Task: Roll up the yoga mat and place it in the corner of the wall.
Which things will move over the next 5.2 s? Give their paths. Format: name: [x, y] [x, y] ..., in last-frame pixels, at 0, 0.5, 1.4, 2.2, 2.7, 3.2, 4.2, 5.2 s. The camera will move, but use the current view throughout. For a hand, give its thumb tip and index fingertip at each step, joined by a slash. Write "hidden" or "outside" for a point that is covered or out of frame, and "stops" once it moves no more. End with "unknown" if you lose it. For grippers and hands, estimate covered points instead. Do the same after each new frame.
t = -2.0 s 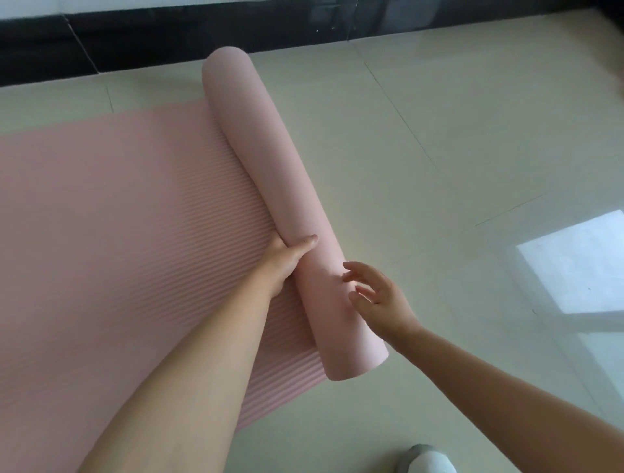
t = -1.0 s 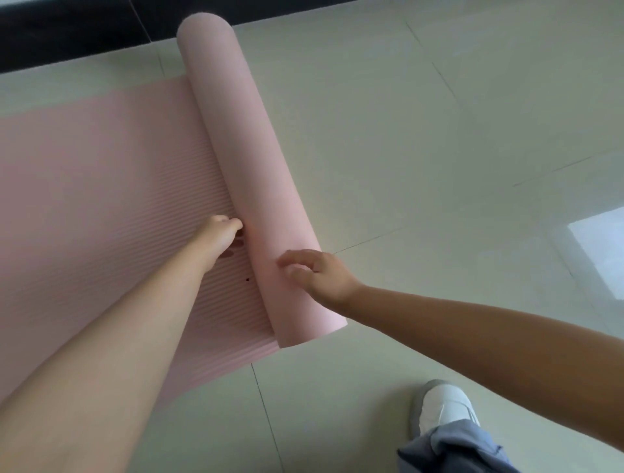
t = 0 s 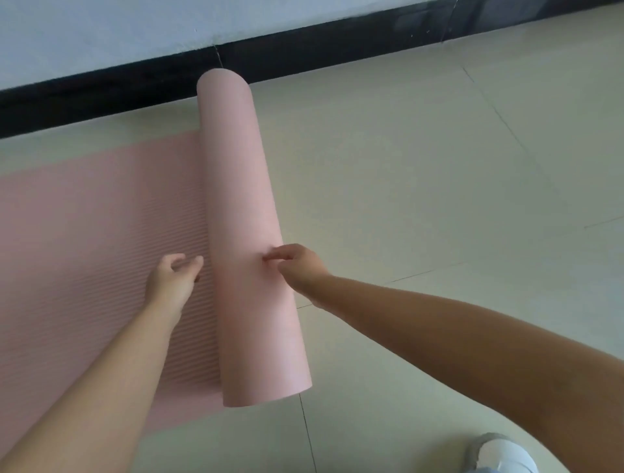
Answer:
pink yoga mat: [205, 229] [105, 266] [48, 297] outside outside outside outside outside
left hand: [199, 258]/[184, 256] [166, 324]/[135, 315] [99, 376]/[113, 364] [8, 416]/outside [83, 365]/[43, 344] outside outside outside
right hand: [282, 263]/[260, 255] [193, 285]/[170, 276] [154, 317]/[131, 300] [126, 336]/[127, 347] [163, 304]/[163, 305] [34, 345]/[32, 320] outside outside

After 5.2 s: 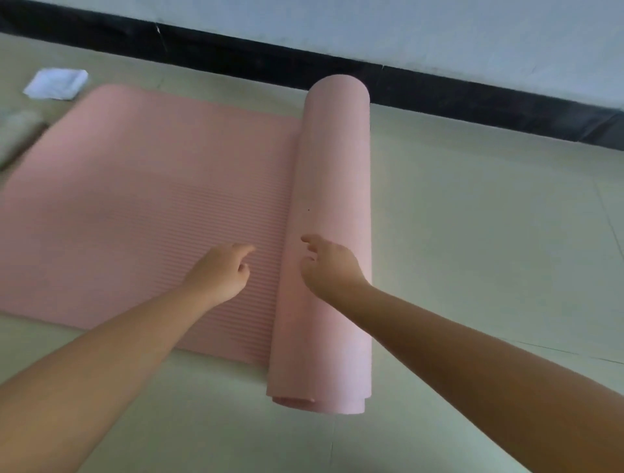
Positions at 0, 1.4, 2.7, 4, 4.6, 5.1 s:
pink yoga mat: [283, 215] [273, 212] [116, 187] outside [17, 201] [24, 199]
left hand: [244, 261]/[253, 240] [274, 250]/[258, 228] [105, 227]/[121, 197] outside outside outside
right hand: [311, 252]/[300, 229] [340, 248]/[340, 236] [162, 215]/[185, 210] outside [1, 164]/[51, 158] [21, 176]/[73, 160]

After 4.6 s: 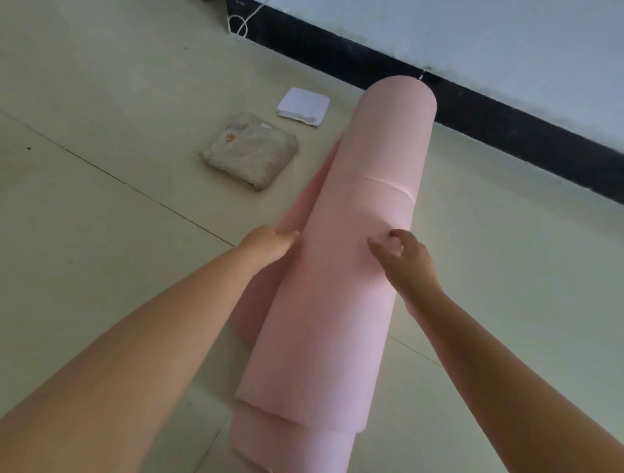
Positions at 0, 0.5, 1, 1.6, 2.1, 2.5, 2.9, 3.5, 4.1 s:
pink yoga mat: [341, 263] [353, 266] [378, 270] [497, 169] outside outside hidden hidden hidden
left hand: [296, 232]/[280, 244] [331, 224]/[313, 249] [397, 236]/[340, 212] [526, 205]/[461, 143] outside/[538, 12] outside unknown
right hand: [370, 237]/[390, 229] [375, 250]/[402, 234] [414, 248]/[418, 243] [532, 210]/[523, 167] outside outside unknown

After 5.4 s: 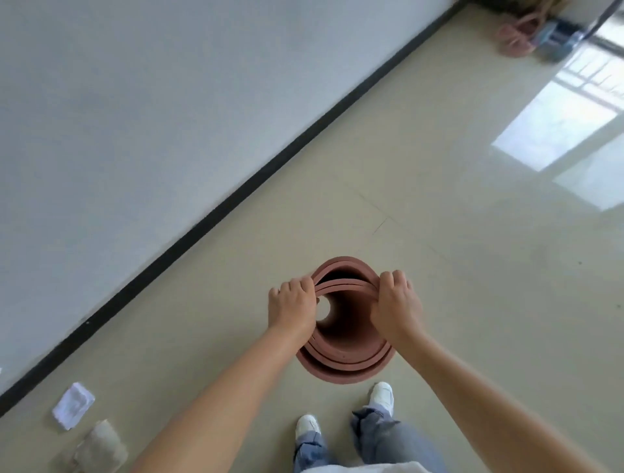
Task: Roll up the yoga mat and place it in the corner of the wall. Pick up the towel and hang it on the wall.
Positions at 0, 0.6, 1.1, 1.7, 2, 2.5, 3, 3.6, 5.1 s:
pink yoga mat: [345, 322] [600, 128] outside outside outside outside outside outside hidden
left hand: [302, 294]/[303, 281] [567, 94]/[560, 92] outside outside outside outside outside outside outside
right hand: [385, 296]/[382, 280] outside outside outside outside outside outside outside outside

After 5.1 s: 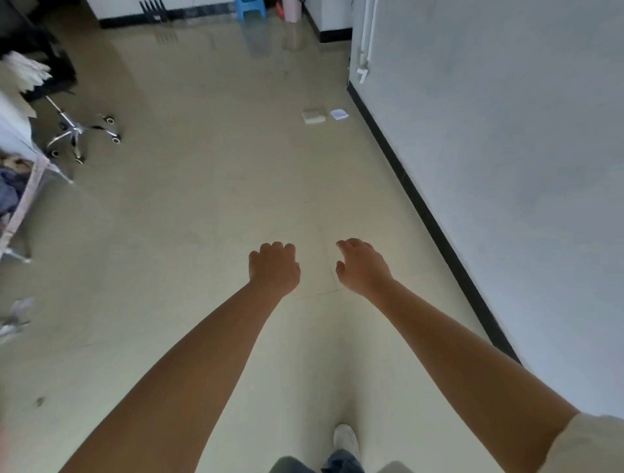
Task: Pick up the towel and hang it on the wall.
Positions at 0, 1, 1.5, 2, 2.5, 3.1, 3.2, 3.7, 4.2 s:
beige terry towel: [314, 116] [314, 116] [314, 116] [314, 116] [314, 116] [314, 116] [314, 116] [314, 116] [301, 74]
left hand: [295, 257]/[287, 247] [191, 88]/[185, 92] [211, 49]/[207, 54] [248, 19]/[247, 23] [286, 22]/[287, 26] [303, 85]/[304, 88] [302, 96]/[303, 99] [303, 114]/[301, 115] [310, 69]/[307, 72]
right hand: [341, 259]/[340, 244] [206, 91]/[219, 92] [226, 52]/[237, 56] [258, 26]/[266, 31] [292, 26]/[298, 34] [303, 91]/[305, 96] [302, 103]/[303, 108] [305, 121]/[305, 123] [301, 77]/[299, 81]

